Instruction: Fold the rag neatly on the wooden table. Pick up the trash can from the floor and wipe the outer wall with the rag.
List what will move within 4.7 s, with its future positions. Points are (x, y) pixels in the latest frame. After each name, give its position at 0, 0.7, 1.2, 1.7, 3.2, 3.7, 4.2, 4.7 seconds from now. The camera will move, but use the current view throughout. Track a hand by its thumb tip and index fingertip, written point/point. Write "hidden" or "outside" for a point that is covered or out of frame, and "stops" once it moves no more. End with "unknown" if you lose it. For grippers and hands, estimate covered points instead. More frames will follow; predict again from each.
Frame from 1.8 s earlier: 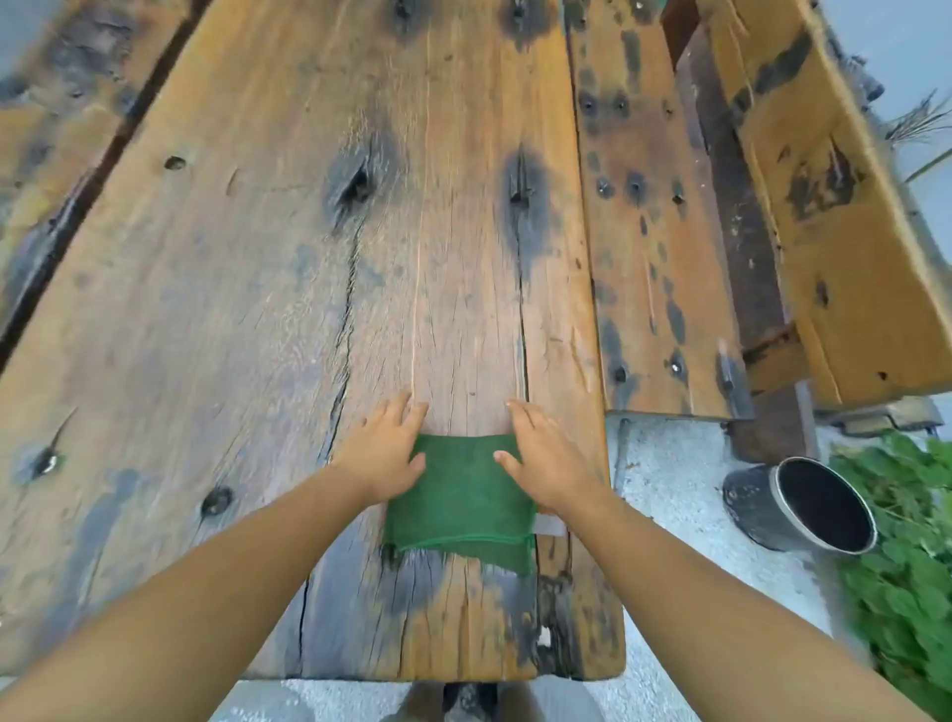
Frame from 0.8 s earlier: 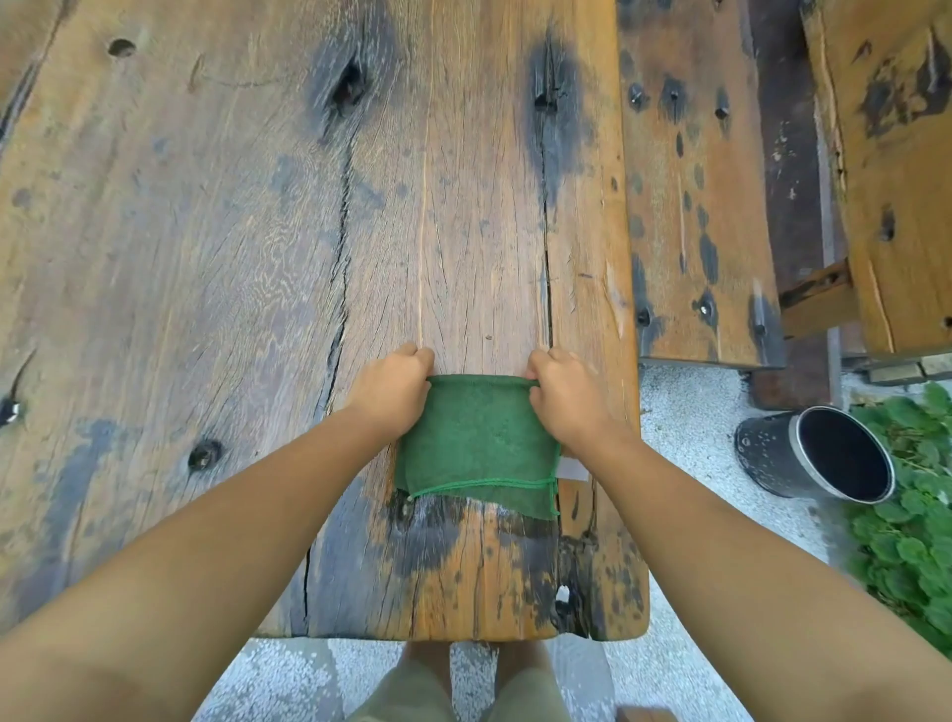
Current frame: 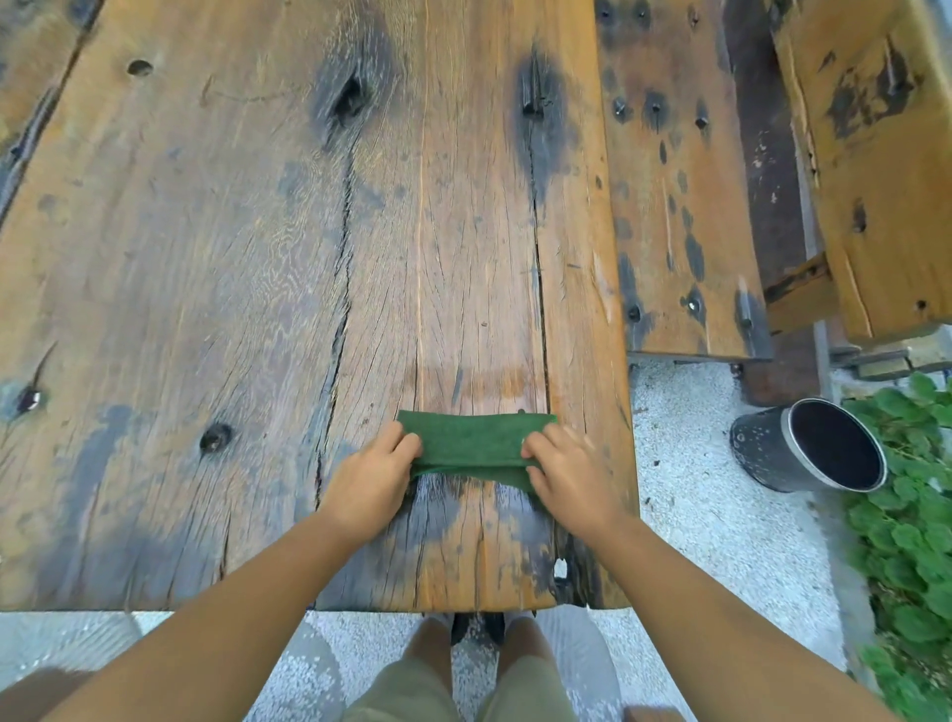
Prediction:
green rag: (473, 447) (475, 448) (469, 446) (468, 444) (439, 446) (435, 468) (688, 489) outside
left hand: (399, 463)/(407, 458) (451, 479)/(467, 449) (475, 509)/(481, 443) (493, 466)/(495, 442) (426, 420)/(423, 397) (420, 458)/(414, 451) (677, 475)/(658, 458) outside
right hand: (535, 465)/(529, 456) (540, 436)/(535, 418) (529, 433)/(523, 409) (513, 435)/(529, 440) (472, 431)/(471, 442) (451, 454)/(465, 443) (696, 458)/(697, 446) outside

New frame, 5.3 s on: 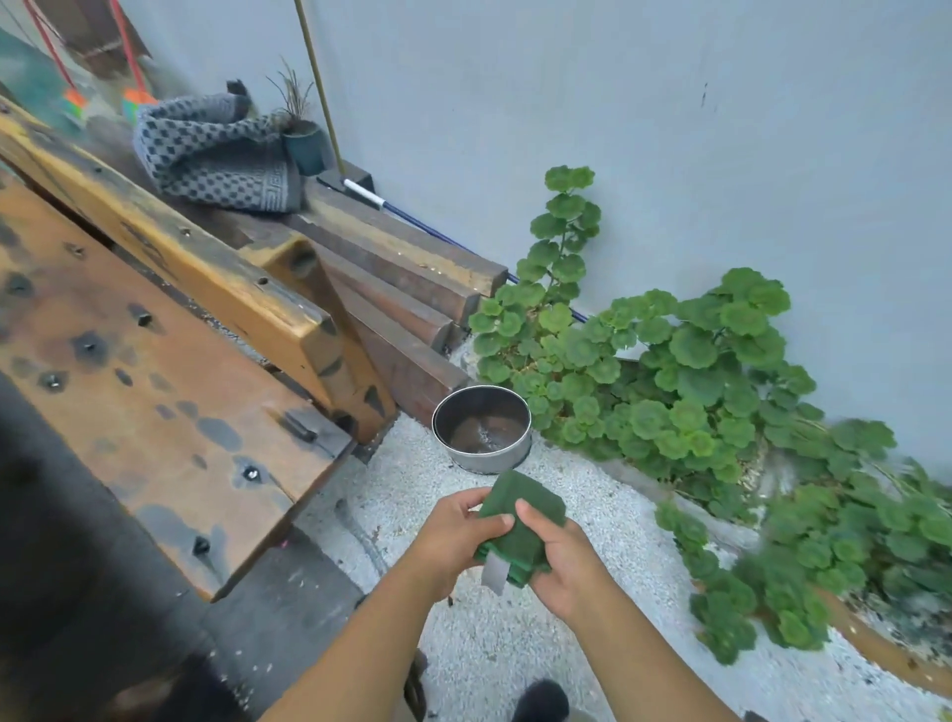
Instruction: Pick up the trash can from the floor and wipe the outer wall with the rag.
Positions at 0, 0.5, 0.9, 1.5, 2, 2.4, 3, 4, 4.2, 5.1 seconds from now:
green rag: (519, 529) (495, 489) (506, 481) (510, 482) (495, 480) (460, 481) (442, 503) (431, 498) (445, 497) (469, 498)
black trash can with silver rim: (482, 430) (482, 430) (482, 430) (482, 430) (465, 488) (441, 526) (436, 538) (421, 523) stops
left hand: (511, 524)/(517, 501) (489, 485)/(488, 477) (492, 471)/(492, 465) (491, 456)/(478, 457) (476, 443)/(462, 453) (427, 472)/(417, 493) (420, 482)/(418, 508) (382, 493)/(376, 512) (382, 496)/(376, 515) (398, 532)/(396, 515)
right hand: (513, 510)/(504, 502) (496, 481)/(495, 476) (506, 471)/(506, 467) (507, 472)/(508, 467) (492, 470)/(493, 465) (455, 470)/(459, 467) (433, 488)/(436, 488) (420, 494)/(431, 498) (434, 494)/(443, 496) (457, 496)/(470, 491)

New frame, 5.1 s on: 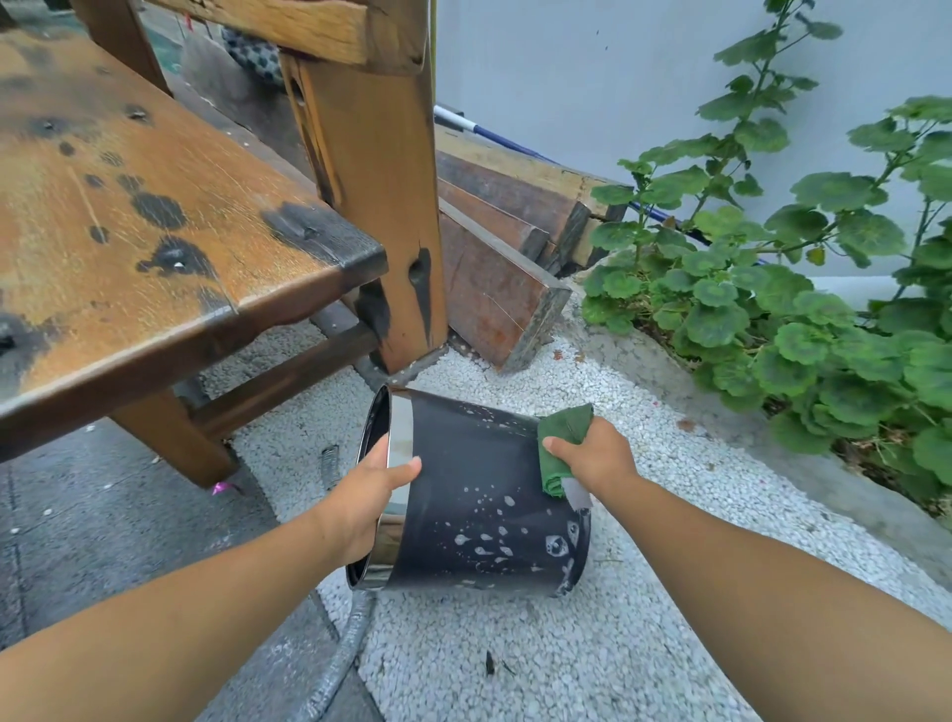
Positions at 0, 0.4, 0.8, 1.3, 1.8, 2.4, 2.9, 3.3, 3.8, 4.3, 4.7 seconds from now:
green rag: (564, 448) (468, 416) (440, 432) (521, 435) (555, 457) (531, 397) (452, 426) (492, 429) (549, 436) (567, 439) (589, 398)
black trash can with silver rim: (470, 493) (460, 473) (468, 470) (467, 470) (473, 476) (478, 483) (480, 481) (473, 481) (474, 477) (475, 472) (484, 476)
left hand: (423, 462)/(426, 430) (404, 395)/(395, 390) (403, 397)/(425, 399) (399, 397)/(388, 394) (454, 482)/(448, 438) (429, 391)/(437, 407) (407, 387)/(444, 410) (434, 412)/(407, 417) (422, 430)/(426, 424) (441, 443)/(434, 414) (439, 435)/(447, 416)
right hand: (544, 437)/(567, 438) (443, 406)/(459, 394) (416, 422)/(450, 408) (505, 425)/(541, 418) (544, 447)/(578, 432) (509, 377)/(530, 363) (428, 414)/(465, 404) (473, 417)/(519, 393) (535, 419)/(578, 405) (547, 418)/(557, 421) (565, 373)/(573, 388)

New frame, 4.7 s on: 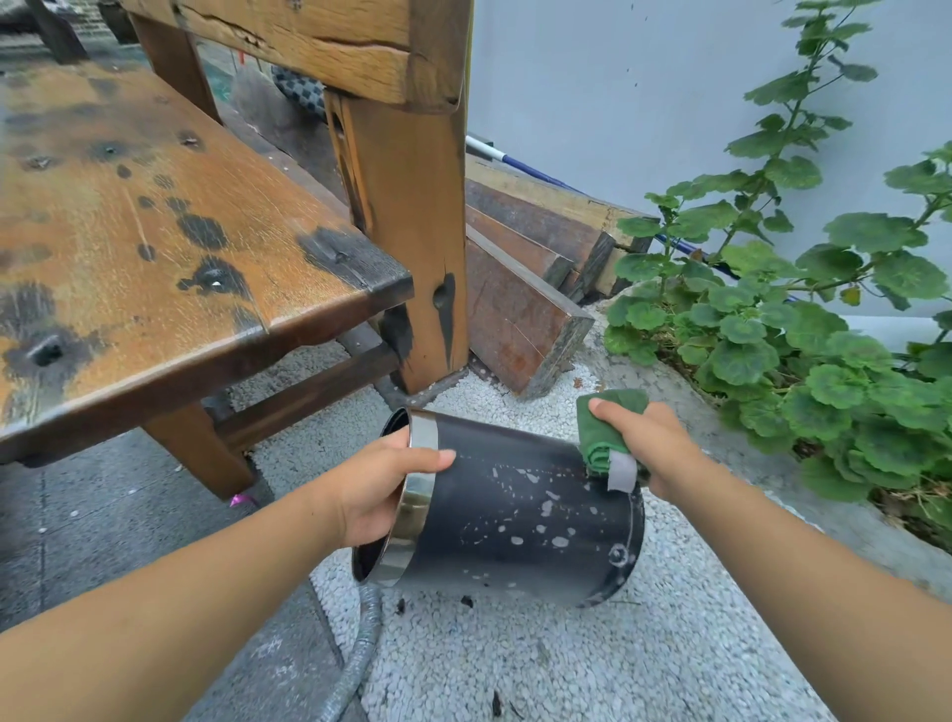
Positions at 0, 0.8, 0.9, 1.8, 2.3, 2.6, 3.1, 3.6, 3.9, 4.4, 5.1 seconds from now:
green rag: (610, 432) (470, 434) (472, 433) (577, 446) (581, 428) (518, 416) (456, 449) (539, 454) (559, 454) (579, 444) (449, 466)
black trash can with silver rim: (500, 508) (493, 517) (494, 517) (491, 507) (494, 510) (473, 537) (471, 538) (467, 532) (475, 523) (479, 529) (478, 552)
left hand: (456, 463)/(464, 443) (436, 395)/(476, 424) (441, 396)/(475, 425) (469, 466)/(471, 454) (473, 475)/(471, 468) (450, 442)/(451, 452) (424, 400)/(441, 415) (428, 393)/(414, 416) (464, 421)/(454, 445) (446, 477)/(456, 462) (431, 428)/(480, 443)
right hand: (586, 405)/(594, 420) (447, 414)/(485, 408) (449, 414)/(487, 410) (563, 431)/(604, 436) (565, 408)/(604, 418) (497, 393)/(523, 395) (434, 433)/(477, 420) (521, 439)/(561, 432) (546, 439)/(586, 436) (566, 429)/(602, 433) (429, 450)/(467, 437)

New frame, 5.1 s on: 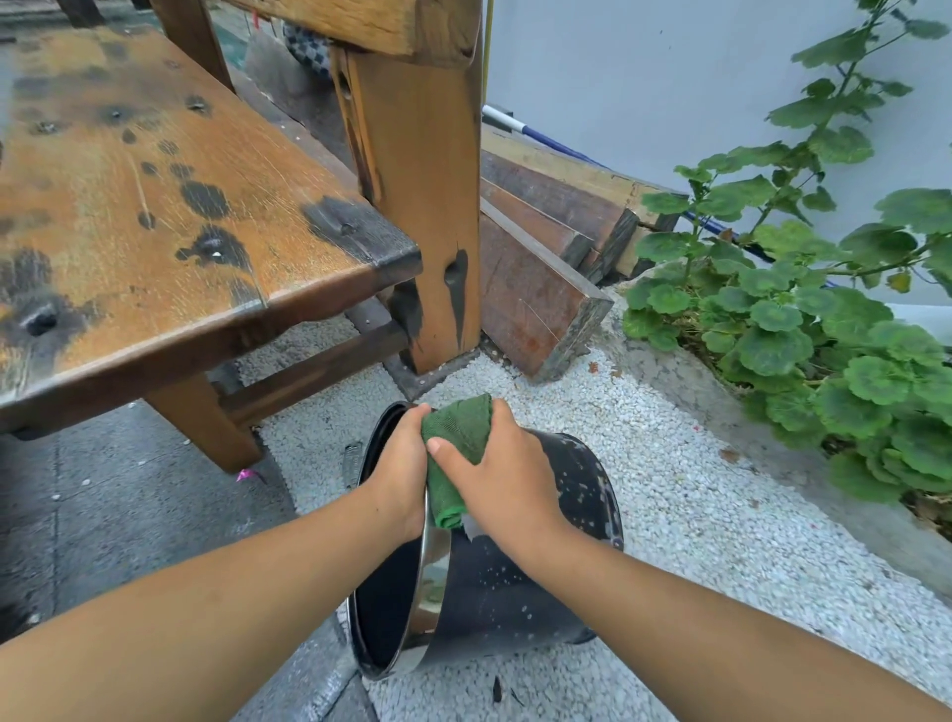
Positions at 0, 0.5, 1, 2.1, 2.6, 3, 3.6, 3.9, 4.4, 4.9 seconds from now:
green rag: (454, 453) (516, 459) (582, 467) (453, 464) (520, 466) (568, 470) (579, 454) (525, 426) (493, 446) (575, 461)
black trash can with silver rim: (482, 542) (479, 536) (485, 533) (482, 525) (479, 524) (484, 513) (488, 512) (482, 503) (488, 511) (492, 509)
left hand: (436, 411)/(487, 430) (451, 406)/(451, 434) (470, 474)/(476, 479) (423, 397)/(477, 436) (443, 409)/(431, 427) (476, 451)/(468, 447) (456, 496)/(477, 470) (450, 414)/(444, 412) (447, 414)/(445, 415) (457, 470)/(459, 459)
right hand: (433, 435)/(474, 422) (500, 440)/(542, 427) (571, 452)/(607, 454) (432, 451)/(469, 442) (505, 450)/(541, 447) (556, 455)/(588, 458) (564, 434)/(594, 441) (507, 401)/(534, 400) (474, 428)/(513, 419) (562, 449)/(598, 453)

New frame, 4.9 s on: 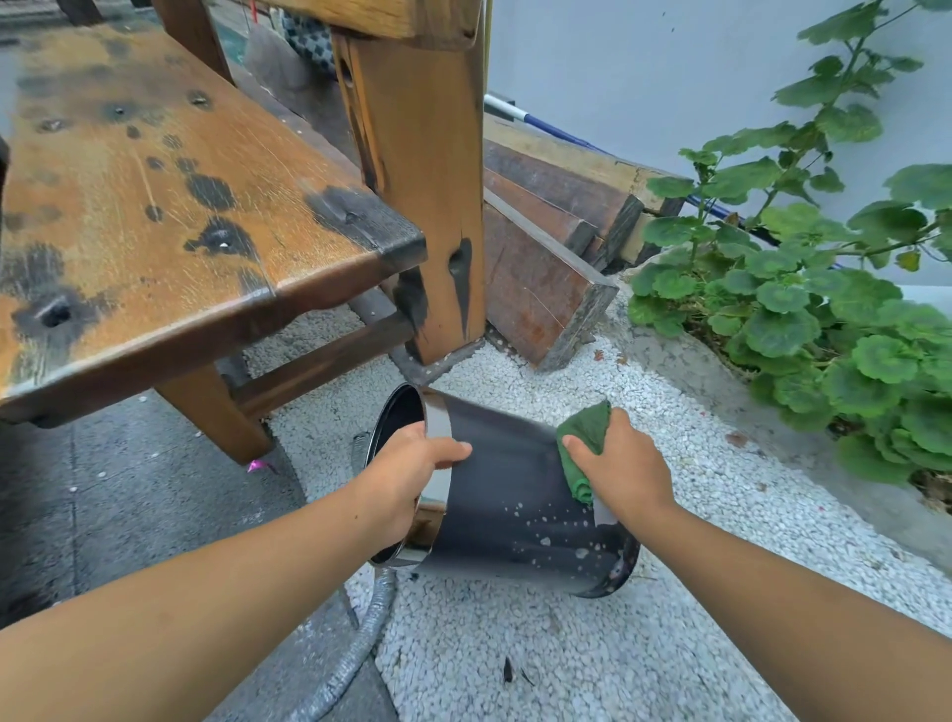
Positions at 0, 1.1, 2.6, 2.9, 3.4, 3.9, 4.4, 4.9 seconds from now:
green rag: (582, 445) (502, 404) (612, 397) (535, 384) (489, 407) (567, 402) (582, 404) (475, 430)
black trash can with silver rim: (500, 491) (498, 480) (496, 471) (478, 485) (481, 479) (476, 472) (475, 482) (480, 530)
left hand: (465, 454)/(467, 443) (466, 376)/(491, 393) (476, 461)/(482, 422) (466, 390)/(471, 383) (457, 369)/(436, 377) (458, 378)/(465, 379) (455, 445)/(466, 428) (433, 411)/(461, 435)
right hand: (568, 433)/(605, 436) (479, 385)/(505, 380) (594, 376)/(613, 378) (515, 365)/(538, 361) (468, 392)/(505, 382) (552, 387)/(585, 386) (569, 387)/(598, 393) (457, 412)/(482, 405)

